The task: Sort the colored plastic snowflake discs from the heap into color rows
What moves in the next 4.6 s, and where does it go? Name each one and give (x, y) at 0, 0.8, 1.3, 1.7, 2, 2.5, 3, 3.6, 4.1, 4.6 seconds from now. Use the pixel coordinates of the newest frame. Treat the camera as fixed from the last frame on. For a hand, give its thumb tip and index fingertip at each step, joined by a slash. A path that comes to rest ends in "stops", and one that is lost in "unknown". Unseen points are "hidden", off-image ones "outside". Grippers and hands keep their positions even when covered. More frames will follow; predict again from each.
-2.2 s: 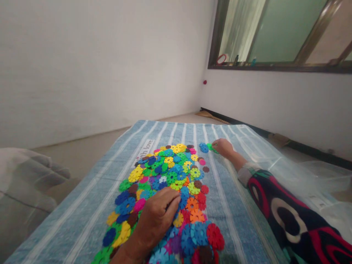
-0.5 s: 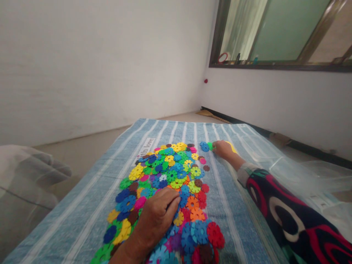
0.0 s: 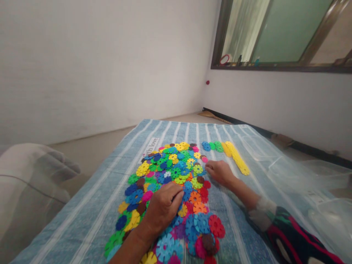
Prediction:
left hand: (181, 192)/(185, 195) (166, 171)/(168, 163) (180, 188)/(178, 182) (169, 195)/(171, 199) (173, 190)/(174, 189) (184, 180)/(178, 179) (178, 179)/(176, 179) (173, 171)/(173, 176) (198, 186)/(199, 191) (174, 179)/(172, 185)
right hand: (206, 168)/(207, 170) (203, 186)/(199, 187) (203, 188)/(202, 193) (204, 187)/(201, 189) (204, 187)/(202, 189) (204, 187)/(202, 189) (203, 186)/(203, 190) (204, 185)/(201, 187) (204, 189)/(200, 189) (204, 187)/(202, 191)

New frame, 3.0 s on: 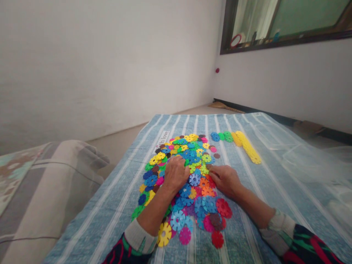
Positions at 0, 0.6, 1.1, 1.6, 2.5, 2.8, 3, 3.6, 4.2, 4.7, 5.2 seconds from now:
green snowflake disc: hidden hidden (206, 172) (207, 170) (206, 170) (207, 169) (207, 169) (208, 166) (223, 135) stops
left hand: (187, 166)/(185, 166) (181, 159)/(182, 164) (205, 172)/(206, 176) (183, 166)/(181, 171) (184, 160)/(186, 165) (203, 166)/(204, 172) (205, 167)/(206, 175) (201, 166)/(204, 168) (193, 162)/(195, 164) stops
right hand: (211, 173)/(210, 176) (211, 171)/(209, 174) (210, 174)/(207, 175) (211, 173)/(209, 176) (211, 172)/(209, 177) (210, 171)/(208, 174) (209, 171)/(209, 174) (212, 166)/(210, 166) (225, 137)/(224, 138) stops

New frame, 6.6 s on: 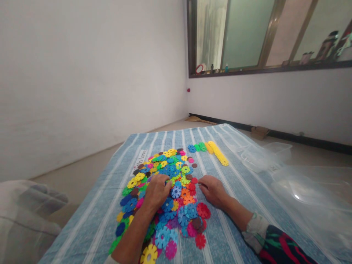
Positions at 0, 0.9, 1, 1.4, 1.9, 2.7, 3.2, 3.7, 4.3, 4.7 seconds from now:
left hand: (171, 181)/(171, 182) (168, 184)/(167, 187) (168, 184)/(166, 187) (177, 186)/(177, 178) (177, 186)/(173, 182) (174, 184)/(169, 187) (174, 185)/(170, 187) (175, 186)/(171, 189) (168, 171)/(172, 169) (164, 172)/(169, 171)

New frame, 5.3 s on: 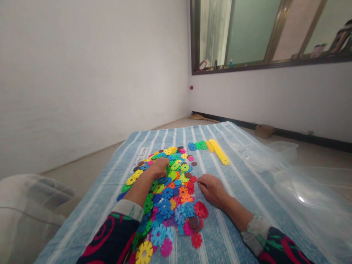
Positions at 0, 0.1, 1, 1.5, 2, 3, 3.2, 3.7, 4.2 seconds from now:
green snowflake disc: (168, 169) (167, 169) (197, 181) (197, 179) (197, 180) (204, 146) stops
left hand: (162, 174)/(168, 169) (162, 174)/(167, 169) (196, 182)/(194, 184) (166, 166)/(169, 165) (168, 164)/(168, 166) (170, 166)/(169, 168) stops
right hand: (200, 185)/(198, 185) (200, 185)/(198, 186) (200, 183)/(198, 184) (201, 182)/(200, 185) (200, 182)/(199, 185) (209, 146)/(208, 148) (209, 146)/(208, 147) (209, 145)/(208, 146) (201, 155)/(202, 156)

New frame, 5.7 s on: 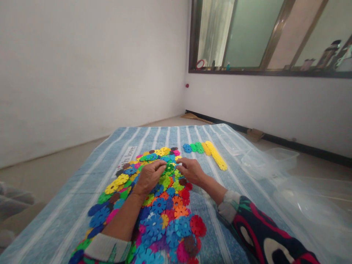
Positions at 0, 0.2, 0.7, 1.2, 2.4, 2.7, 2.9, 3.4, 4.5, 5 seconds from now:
green snowflake disc: (170, 166) (172, 166) (176, 165) (189, 154) (200, 151) (200, 151) (200, 151) hidden hidden hidden
green snowflake disc: hidden hidden hidden hidden hidden (162, 168) (166, 168) (182, 160) (202, 151) (201, 153)
left hand: (165, 166)/(168, 166) (167, 167)/(169, 167) (166, 168)/(167, 169) (162, 169)/(163, 164) (161, 172)/(163, 170) (161, 172)/(163, 167) (164, 169)/(164, 165) (166, 168)/(166, 167) (159, 168)/(161, 167) (162, 173)/(165, 167)
right hand: (177, 167)/(175, 166) (177, 165)/(175, 169) (177, 169)/(175, 167) (193, 154)/(191, 157) (203, 149)/(202, 150) (186, 165)/(186, 167) (177, 169)/(175, 168) (186, 159)/(184, 161) (205, 149)/(204, 148) (186, 179)/(187, 181)

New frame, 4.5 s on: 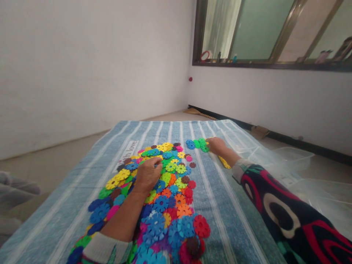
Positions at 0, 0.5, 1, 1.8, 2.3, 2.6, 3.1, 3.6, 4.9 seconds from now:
green snowflake disc: hidden hidden (163, 163) (202, 147) (206, 148) stops
left hand: (160, 164)/(163, 163) (164, 169)/(167, 163) (161, 160)/(163, 160) (170, 165)/(171, 165) (168, 164)/(168, 167) (167, 164)/(167, 166) (165, 163)/(166, 166) (166, 163)/(166, 167) (160, 167)/(159, 170)
right hand: (208, 146)/(207, 144) (188, 176)/(190, 178) (189, 172)/(187, 175) (203, 147)/(203, 150) (210, 146)/(210, 147) (211, 146)/(210, 146) (205, 153)/(206, 151) (202, 164)/(200, 165) (205, 189)/(205, 192)

